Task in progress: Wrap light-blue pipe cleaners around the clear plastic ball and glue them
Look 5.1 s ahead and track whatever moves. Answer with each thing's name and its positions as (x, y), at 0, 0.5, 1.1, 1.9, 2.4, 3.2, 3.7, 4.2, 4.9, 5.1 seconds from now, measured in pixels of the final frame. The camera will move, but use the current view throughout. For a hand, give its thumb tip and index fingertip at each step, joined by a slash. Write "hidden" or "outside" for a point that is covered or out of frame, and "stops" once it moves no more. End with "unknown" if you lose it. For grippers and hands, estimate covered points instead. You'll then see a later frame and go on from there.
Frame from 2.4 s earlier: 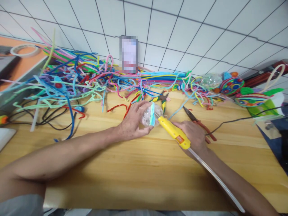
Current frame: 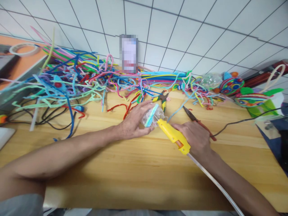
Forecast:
yellow hot glue gun: (175, 136) (218, 105) (222, 121) stops
light-blue pipe cleaner: (184, 104) (184, 104) (184, 104) (184, 104) (178, 103) (174, 84) (194, 88) (197, 95) (202, 98) (201, 101)
left hand: (152, 128)/(157, 106) (151, 127)/(156, 105) (154, 130)/(156, 105) (153, 127)/(154, 105) (153, 128)/(155, 106) (153, 131)/(157, 107) (154, 130)/(157, 105) (150, 126)/(157, 106) (151, 122)/(156, 110) (150, 121)/(155, 111)
right hand: (173, 133)/(170, 127) (203, 108)/(202, 106) (213, 124)/(215, 125) (172, 116)/(174, 122) (174, 113)/(177, 117) (159, 108)/(162, 106) (159, 109)/(163, 107) (158, 110)/(163, 109) (154, 114)/(159, 113) (153, 114)/(158, 114)

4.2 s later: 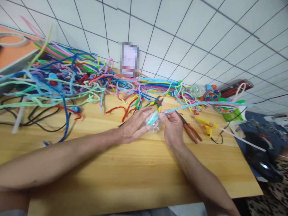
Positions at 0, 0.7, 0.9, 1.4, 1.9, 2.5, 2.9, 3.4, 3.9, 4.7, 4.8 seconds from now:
light-blue pipe cleaner: (198, 104) (202, 106) (202, 108) (201, 107) (199, 104) (195, 104) (197, 104) (191, 103) (189, 103) (182, 100) (181, 99)
left hand: (149, 128)/(156, 110) (150, 124)/(154, 113) (150, 123)/(154, 114) (150, 123)/(153, 114) (148, 121)/(153, 115) (148, 121)/(154, 114) (150, 125)/(154, 114) (149, 125)/(154, 114) (150, 125)/(154, 115) (148, 127)/(155, 117) (148, 127)/(155, 117)
right hand: (157, 113)/(161, 113) (154, 117)/(158, 116) stops

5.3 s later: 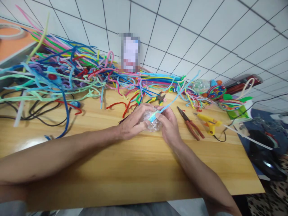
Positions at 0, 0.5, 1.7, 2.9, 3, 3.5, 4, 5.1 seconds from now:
light-blue pipe cleaner: (179, 94) (187, 88) (186, 87) (182, 92) (183, 92) (183, 95) (194, 90) (176, 91)
left hand: (150, 122)/(156, 112) (151, 126)/(157, 112) (152, 125)/(156, 104) (151, 124)/(152, 108) (151, 124)/(153, 109) (150, 124)/(153, 108) (151, 125)/(154, 110) (152, 125)/(153, 111)
right hand: (155, 114)/(158, 109) (156, 115)/(160, 109) (158, 112)/(159, 108) (155, 114)/(157, 111) (155, 114)/(157, 112) (156, 113)/(157, 114) (156, 114)/(157, 115) (157, 117)/(159, 117)

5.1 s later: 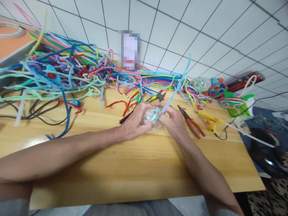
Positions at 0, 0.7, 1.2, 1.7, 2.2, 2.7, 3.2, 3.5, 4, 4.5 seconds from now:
light-blue pipe cleaner: (177, 89) (202, 95) (178, 91) (163, 94) (165, 90) (155, 111) (154, 111) (156, 110) (160, 100) (160, 99)
left hand: (153, 123)/(153, 109) (152, 121)/(154, 109) (152, 121)/(153, 109) (152, 120)/(153, 108) (152, 116)/(151, 109) (152, 116)/(151, 109) (151, 116)/(150, 108) (151, 120)/(152, 108) (150, 118)/(152, 108) (150, 121)/(154, 108)
right hand: (157, 115)/(159, 116) (159, 118)/(158, 116) (159, 114)/(163, 119) (158, 113)/(161, 117) (158, 111)/(160, 106) (157, 113)/(155, 114) (159, 112)/(155, 111) (159, 112)/(158, 114) (156, 115)/(154, 114) (157, 114)/(155, 113)

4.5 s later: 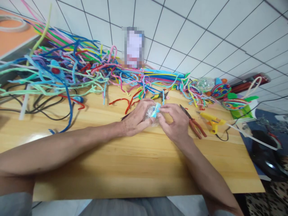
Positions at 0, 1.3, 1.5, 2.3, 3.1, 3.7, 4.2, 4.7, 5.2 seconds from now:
light-blue pipe cleaner: (163, 98) (163, 98) (164, 98) (163, 98) (163, 97) (158, 95) (161, 93) (173, 83) (202, 87)
left hand: (152, 119)/(157, 106) (152, 122)/(158, 105) (153, 120)/(158, 102) (151, 104)/(150, 107) (153, 117)/(157, 103) (153, 120)/(156, 102) (152, 122)/(159, 105) stops
right hand: (159, 113)/(157, 112) (161, 111)/(159, 109) (160, 111)/(158, 110) (159, 113)/(156, 111) (159, 115)/(154, 112) (157, 115)/(158, 106) (159, 114)/(158, 107) (163, 109)/(162, 108) (157, 119)/(154, 118)

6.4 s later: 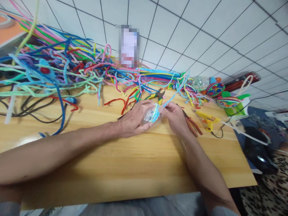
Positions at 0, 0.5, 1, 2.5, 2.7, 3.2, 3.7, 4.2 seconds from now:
light-blue pipe cleaner: (175, 95) (174, 97) (166, 93) (175, 100) (176, 100) (175, 100) stops
right hand: (156, 109)/(160, 110) (157, 107)/(160, 109) (157, 107)/(158, 100) (157, 107)/(160, 109) (157, 108)/(160, 109) stops

